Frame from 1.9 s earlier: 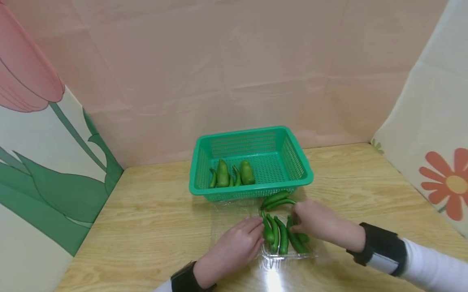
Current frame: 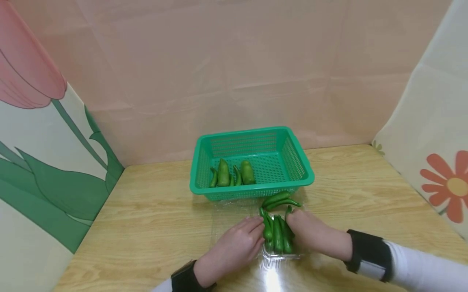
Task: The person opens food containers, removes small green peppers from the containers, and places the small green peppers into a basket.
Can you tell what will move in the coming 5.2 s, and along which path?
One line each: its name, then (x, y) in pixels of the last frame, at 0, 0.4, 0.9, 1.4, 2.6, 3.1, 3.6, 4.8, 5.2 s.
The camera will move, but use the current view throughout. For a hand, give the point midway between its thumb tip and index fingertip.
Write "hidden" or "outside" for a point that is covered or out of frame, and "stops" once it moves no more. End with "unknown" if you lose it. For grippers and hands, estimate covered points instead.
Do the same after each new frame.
slender light green pepper: hidden hidden hidden (284, 218) (290, 218) (288, 215) (284, 209) (267, 177) (263, 167)
right hand: (307, 231) (305, 227) (304, 227) (304, 226) (309, 226) (308, 227) (299, 217) (284, 180) (279, 169)

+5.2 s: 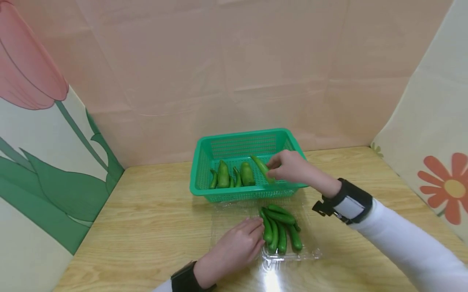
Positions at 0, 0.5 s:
slender light green pepper: (263, 169) (254, 157)
right hand: (279, 170) (270, 158)

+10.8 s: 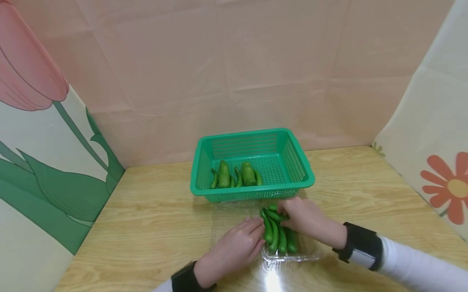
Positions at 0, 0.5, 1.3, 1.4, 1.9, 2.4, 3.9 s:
slender green pepper: (276, 216) (276, 215) (277, 215) (277, 214) (277, 215) (275, 197) (254, 150)
right hand: (293, 220) (295, 219) (297, 219) (298, 219) (298, 219) (295, 203) (271, 152)

